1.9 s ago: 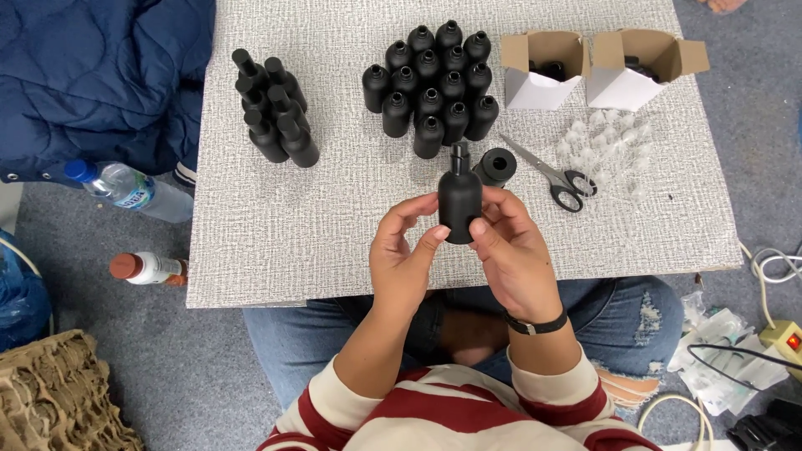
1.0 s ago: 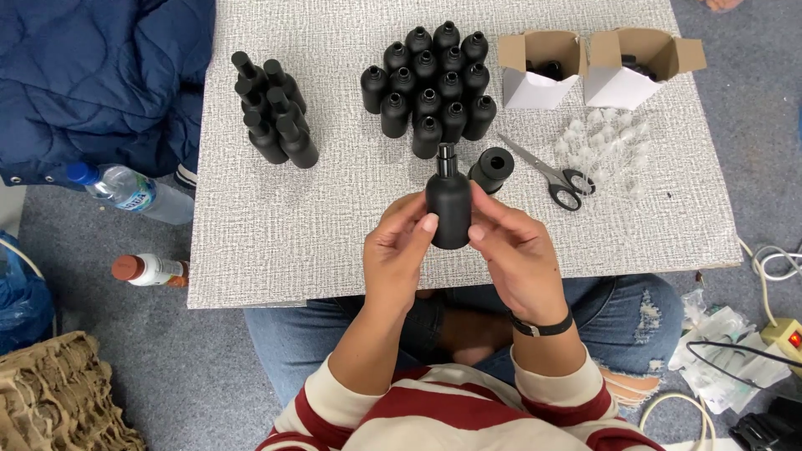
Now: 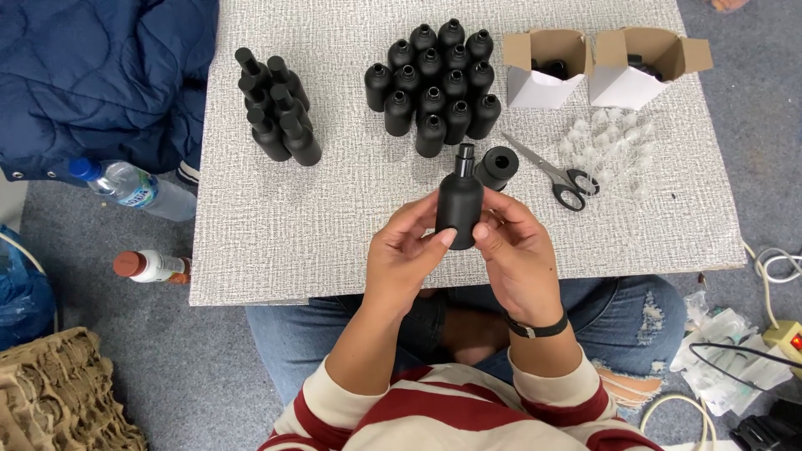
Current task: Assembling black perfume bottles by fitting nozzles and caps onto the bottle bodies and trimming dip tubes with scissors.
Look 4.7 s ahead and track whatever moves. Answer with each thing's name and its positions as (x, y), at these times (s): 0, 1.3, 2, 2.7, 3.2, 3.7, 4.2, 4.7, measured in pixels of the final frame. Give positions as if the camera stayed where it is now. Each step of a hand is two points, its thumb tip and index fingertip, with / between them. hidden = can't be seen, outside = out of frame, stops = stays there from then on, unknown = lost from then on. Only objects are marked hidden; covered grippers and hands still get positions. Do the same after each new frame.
black perfume bottle with spray nozzle: (459, 205) (477, 199) (478, 216) stops
left hand: (453, 232)/(440, 191) (469, 247)/(451, 200) (451, 249)/(453, 200) (456, 261)/(457, 211) (466, 263)/(473, 216) (456, 256)/(458, 212) (455, 256)/(459, 215) (458, 261)/(452, 213)
right hand: (479, 226)/(479, 191) (488, 224)/(496, 182) (471, 255)/(512, 183) (465, 261)/(515, 191) (469, 258)/(517, 194) (467, 255)/(520, 194) (473, 259)/(522, 197) (471, 255)/(517, 192)

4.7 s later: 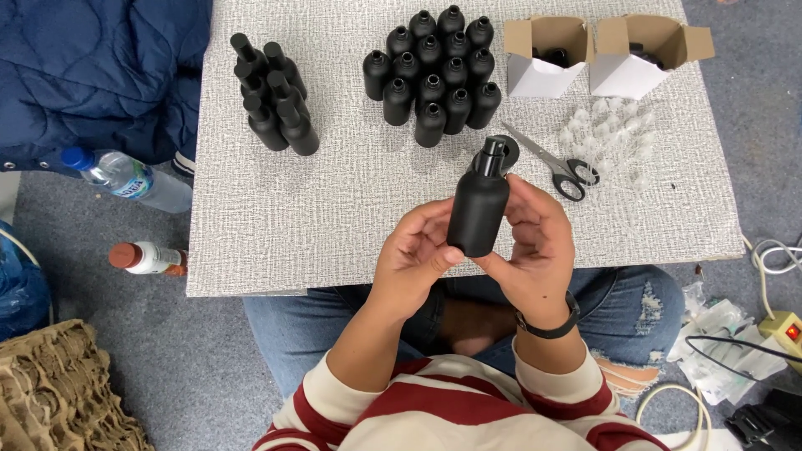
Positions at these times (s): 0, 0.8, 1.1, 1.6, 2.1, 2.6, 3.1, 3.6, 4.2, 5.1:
left hand: (460, 249)/(454, 201) (459, 245)/(456, 203) (471, 249)/(458, 191) (462, 247)/(458, 197) (453, 243)/(455, 197) (448, 238)/(454, 198) (458, 238)/(456, 195) (457, 233)/(457, 188) (466, 245)/(449, 183) (437, 242)/(456, 201)
right hand: (473, 244)/(521, 179) (469, 242)/(522, 176) (473, 239)/(529, 176) (471, 242)/(522, 172) (461, 247)/(510, 172) (461, 251)/(512, 171) (472, 246)/(523, 168) (466, 229)/(537, 164) (457, 234)/(499, 186) (459, 253)/(505, 179)

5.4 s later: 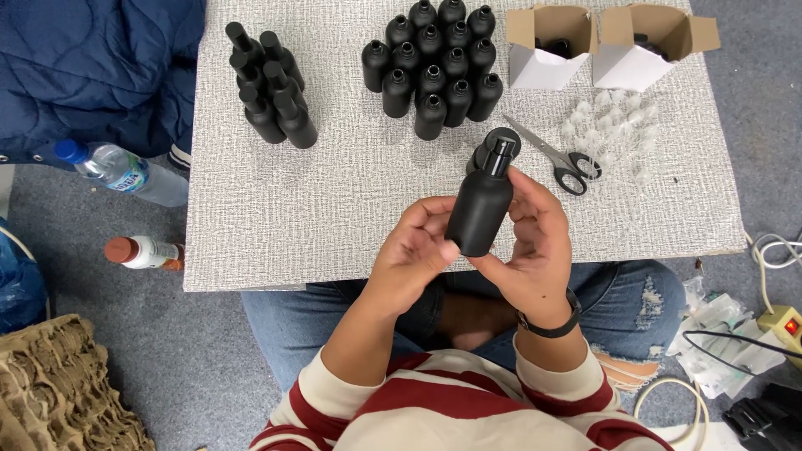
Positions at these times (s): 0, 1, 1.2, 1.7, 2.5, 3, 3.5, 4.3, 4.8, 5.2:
black perfume bottle with spray nozzle: (480, 207) (482, 204) (486, 208) (448, 227) (447, 206) (448, 207) (446, 207) (446, 204) (418, 181) (434, 186)
black cylindrical bottle cap: hidden hidden hidden hidden hidden hidden hidden (642, 87) (600, 170) (542, 189)
left hand: (454, 245)/(458, 198) (441, 229)/(471, 215) (444, 228)/(477, 222) (474, 259)/(465, 214) (462, 222)/(450, 190) (461, 222)/(452, 193) (461, 222)/(450, 193) (462, 221)/(447, 190) (436, 199)/(426, 172) (439, 220)/(425, 163)
right hand: (465, 243)/(518, 172) (507, 228)/(504, 174) (504, 232)/(501, 169) (479, 216)/(479, 211) (666, 25)/(660, 21) (647, 41)/(635, 38) (660, 46)/(638, 48) (635, 103)/(667, 72) (627, 172)/(589, 147) (536, 201)/(560, 169)

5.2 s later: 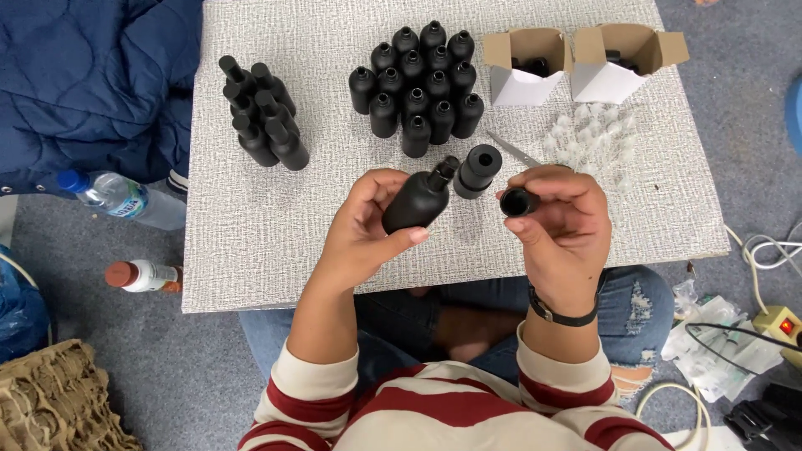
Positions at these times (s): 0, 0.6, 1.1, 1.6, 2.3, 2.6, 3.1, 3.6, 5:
black perfume bottle with spray nozzle: (417, 202) (423, 226) (421, 230) (425, 226) (426, 233) (424, 232) (438, 222) (472, 220) (474, 260)
black cylindrical bottle cap: (519, 202) (500, 210) (486, 224) (488, 224) (486, 230) (480, 226) (491, 206) (500, 176) (476, 206)
left hand: (423, 234)/(408, 180) (423, 232)/(429, 212) (416, 218)/(422, 217) (417, 210)/(422, 216) (421, 216)/(424, 219) (420, 220)/(419, 222) (428, 215)/(435, 205) (415, 190)/(434, 192) (471, 195)/(503, 206)
right hand: (513, 213)/(535, 182) (506, 218)/(514, 189) (490, 233)/(493, 202) (487, 230)/(488, 208) (486, 239)/(482, 215) (477, 232)/(475, 210) (482, 230)/(479, 180) (463, 237)/(466, 201) (498, 259)/(454, 254)

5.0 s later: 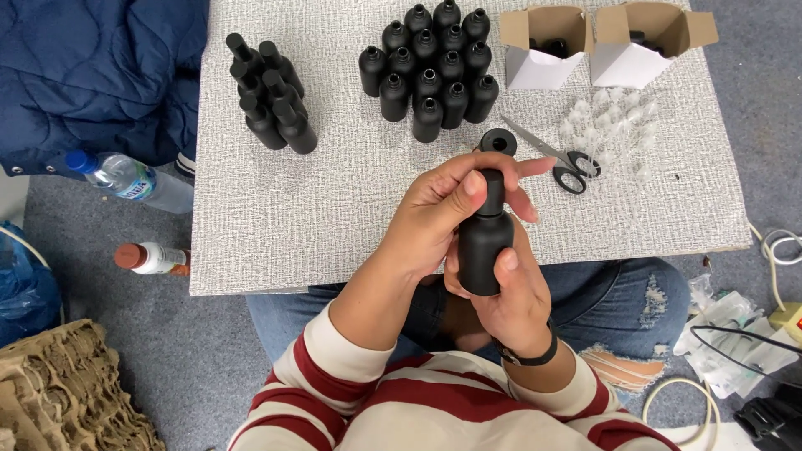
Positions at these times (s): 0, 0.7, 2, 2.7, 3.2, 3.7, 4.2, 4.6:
black perfume bottle with spray nozzle: (485, 248) (489, 271) (457, 247) (448, 247) (445, 235) (406, 225) (349, 225) (363, 221)
black cylindrical bottle cap: (489, 192) (488, 210) (508, 229) (491, 238) (480, 220) (436, 199) (378, 196) (394, 192)
left hand: (484, 179)/(518, 192) (470, 194)/(509, 213) (453, 222)/(455, 269) (466, 260)/(448, 268) (455, 258)/(432, 230) (412, 224)/(415, 222) (359, 219)/(372, 249) (382, 222)/(381, 245)
right hand: (510, 248)/(464, 242) (531, 251)/(449, 249) (508, 246)/(506, 219) (505, 196)/(503, 236) (491, 176)/(490, 220) (430, 150)/(459, 200) (366, 153)/(390, 189) (391, 143)/(408, 188)

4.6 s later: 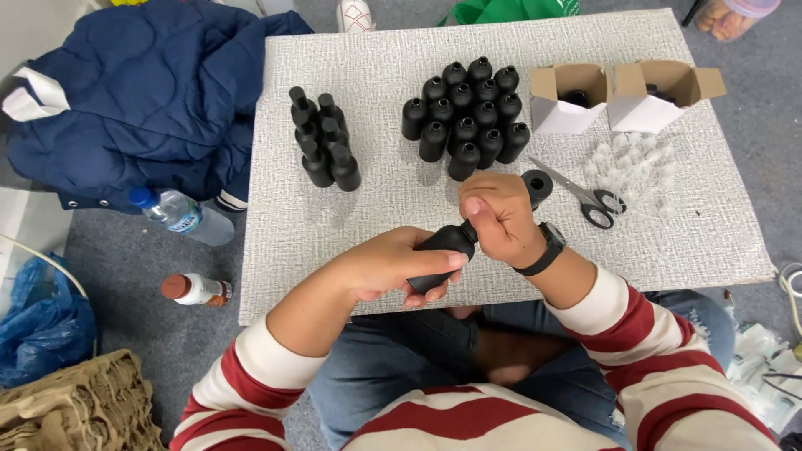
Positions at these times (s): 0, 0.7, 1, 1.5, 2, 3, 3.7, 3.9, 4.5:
black perfume bottle with spray nozzle: (441, 257) (477, 242) (494, 265) (490, 248) (505, 225) (530, 227) (533, 243) (529, 247) (518, 243)
black cylindrical bottle cap: (470, 231) (500, 226) (523, 234) (514, 228) (532, 201) (529, 186) (536, 202) (532, 205) (521, 199)
left hand: (462, 258)/(455, 279) (500, 266)/(475, 242) (505, 272)/(507, 294) (505, 274)/(490, 277) (527, 254)/(500, 237) (543, 181)/(548, 157) (548, 197)/(561, 191) (550, 202)/(558, 183) (529, 189)/(543, 181)
right hand: (471, 188)/(479, 227) (500, 186)/(518, 224) (523, 189)/(527, 229) (515, 186)/(522, 227) (541, 169)/(522, 199) (535, 228)/(533, 188) (525, 250)/(528, 199) (522, 252)/(519, 201) (518, 252)/(500, 219)

